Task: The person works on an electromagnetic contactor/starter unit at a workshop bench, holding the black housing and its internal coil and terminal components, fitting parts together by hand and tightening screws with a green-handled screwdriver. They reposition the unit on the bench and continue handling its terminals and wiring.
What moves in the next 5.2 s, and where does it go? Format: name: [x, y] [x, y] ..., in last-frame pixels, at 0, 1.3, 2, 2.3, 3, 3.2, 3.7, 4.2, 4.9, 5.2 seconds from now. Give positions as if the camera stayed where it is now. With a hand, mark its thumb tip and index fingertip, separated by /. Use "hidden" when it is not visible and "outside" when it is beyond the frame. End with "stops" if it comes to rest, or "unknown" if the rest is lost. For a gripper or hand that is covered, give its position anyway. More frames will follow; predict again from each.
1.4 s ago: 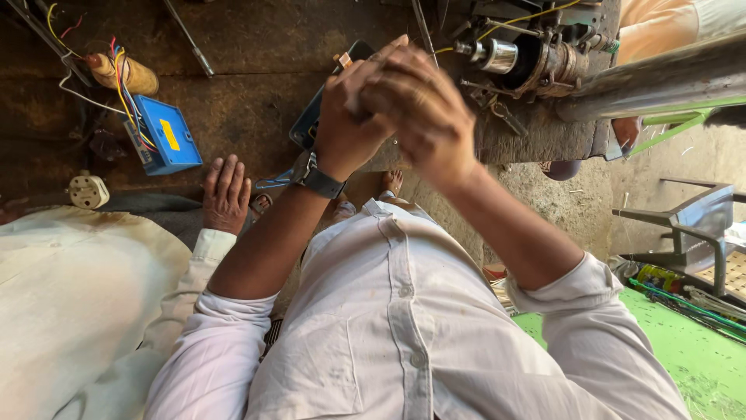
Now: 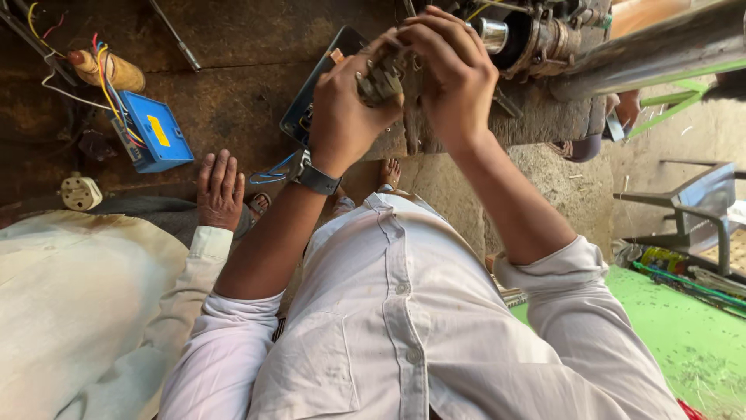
grey contact block with metal terminals: [379, 82] [383, 66] [415, 72] [417, 58] [416, 37] [426, 45] [424, 35] [421, 39] [382, 55] [371, 45]
reddish-brown abrasive strip: hidden [391, 30] [416, 8] [410, 32] [442, 17] [455, 14] [463, 7] [457, 21] hidden hidden
left hand: [399, 99]/[387, 35] [397, 91]/[381, 24] [413, 111]/[408, 47] [425, 81]/[385, 19] [410, 77]/[392, 3] [454, 81]/outside [447, 58]/[440, 3] [442, 75]/[440, 10] [400, 75]/[392, 19] [383, 79]/[374, 17]
right hand: [404, 65]/[387, 55] [404, 53]/[368, 50] [423, 32]/[410, 18] [423, 41]/[405, 33] [428, 35]/[428, 12] [441, 33]/[446, 9] [454, 28]/[456, 6] [476, 53]/[461, 40] [425, 60]/[399, 43] [409, 58]/[384, 29]

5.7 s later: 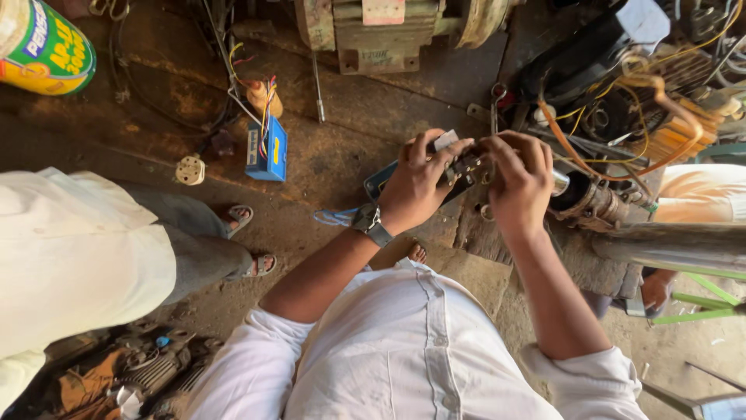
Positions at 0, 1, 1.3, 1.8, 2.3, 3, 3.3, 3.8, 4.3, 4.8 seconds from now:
reddish-brown abrasive strip: hidden hidden hidden hidden [500, 154] [502, 153] [490, 163] [497, 155] [518, 158] [497, 160]
left hand: [451, 182]/[467, 140] [447, 186]/[469, 147] [448, 188]/[466, 150] [448, 189]/[466, 149] [449, 189]/[469, 151] [447, 189]/[469, 152] [446, 192]/[470, 152] [455, 194]/[470, 156] [447, 185]/[469, 147] [447, 184]/[467, 143]
right hand: [483, 166]/[469, 151] [478, 185]/[467, 164] [481, 181]/[471, 160] [480, 180]/[470, 162] [479, 178]/[479, 161] [480, 177]/[472, 166] [484, 180]/[474, 171] [505, 175]/[491, 167] [525, 178]/[512, 159] [509, 177]/[503, 162]

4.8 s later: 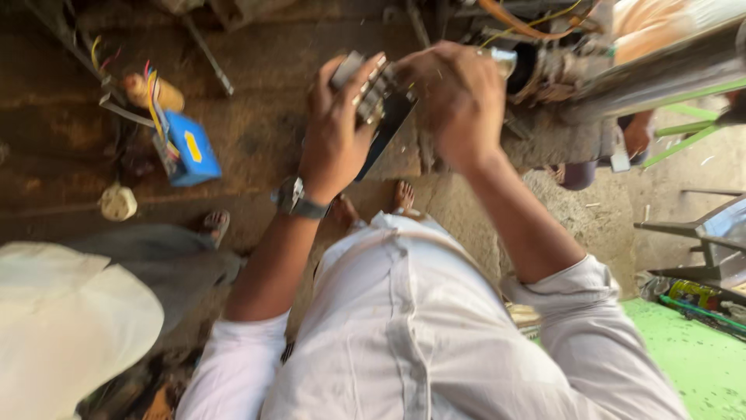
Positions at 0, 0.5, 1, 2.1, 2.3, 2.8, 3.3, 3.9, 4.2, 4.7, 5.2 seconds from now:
grey contact block with metal terminals: [365, 85] [347, 100] [424, 80] outside outside outside outside outside outside outside [405, 47]
reddish-brown abrasive strip: [414, 63] [436, 76] hidden hidden hidden hidden hidden hidden hidden hidden [418, 57]
worn metal hand tool: [509, 122] [509, 122] [506, 119] [599, 13] [626, 4] outside outside outside outside outside [522, 127]
left hand: [375, 111]/[374, 56] [364, 104]/[355, 74] [436, 93]/[436, 57] [482, 7]/outside outside outside outside [458, 1]/outside [459, 8]/outside [449, 20]/outside [384, 47]/[403, 32]
right hand: [433, 77]/[420, 62] [459, 91]/[461, 80] [505, 128]/[511, 115] [580, 3]/outside [579, 4]/outside outside outside outside outside outside [509, 119]/[498, 128]

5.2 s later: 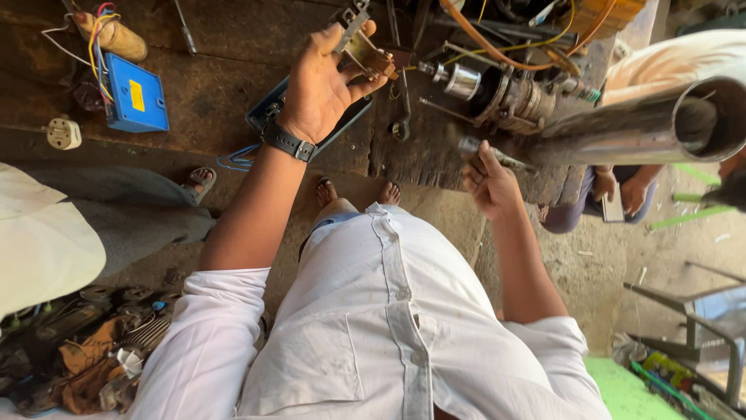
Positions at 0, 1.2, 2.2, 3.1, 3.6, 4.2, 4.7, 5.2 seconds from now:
grey contact block with metal terminals: [361, 41] [348, 93] [339, 96] [321, 91] [329, 93] [337, 95] [338, 88] [329, 101]
left hand: [329, 35]/[360, 25] [329, 113]/[318, 11] [213, 113]/[208, 97] [272, 69]/[266, 65] [322, 76]/[315, 54] [345, 115]/[326, 90] [341, 115]/[327, 92] [338, 118]/[324, 89]
right hand: [483, 143]/[473, 150] [390, 80]/[385, 77] [341, 116]/[356, 78] [357, 99]/[353, 89] [330, 87]/[325, 79] [354, 98]/[352, 92] [336, 104]/[331, 96] [339, 98]/[335, 89]

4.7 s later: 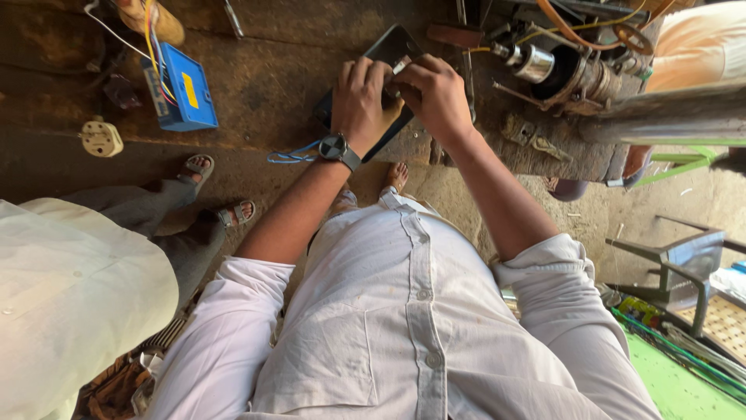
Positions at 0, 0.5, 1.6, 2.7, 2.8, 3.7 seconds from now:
grey contact block with metal terminals: [399, 70] [389, 84] [400, 73] [411, 67] stops
left hand: [398, 99]/[387, 75] [398, 103]/[387, 72] outside outside outside/[97, 3] outside
right hand: [399, 88]/[395, 79] [399, 81]/[396, 72] [404, 83]/[399, 74] [409, 81]/[408, 74] [408, 83]/[407, 70] [414, 82]/[431, 74]

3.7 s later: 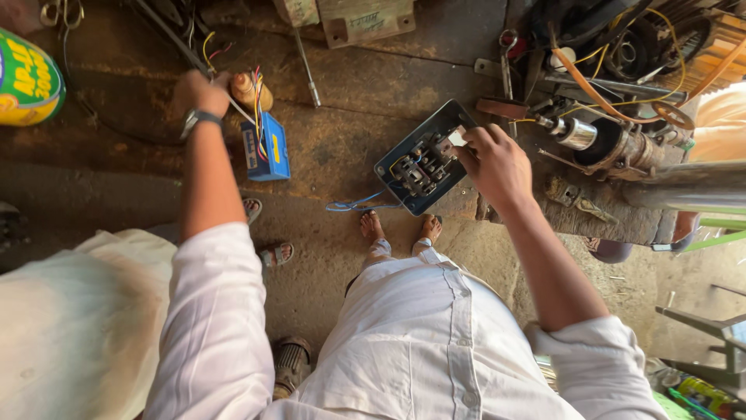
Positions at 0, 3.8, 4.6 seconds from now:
left hand: [231, 66]/[212, 77] [436, 141]/[433, 139] [412, 154]/[416, 154]
right hand: [454, 151]/[470, 145] [659, 162]/[667, 160] [619, 215]/[647, 210]

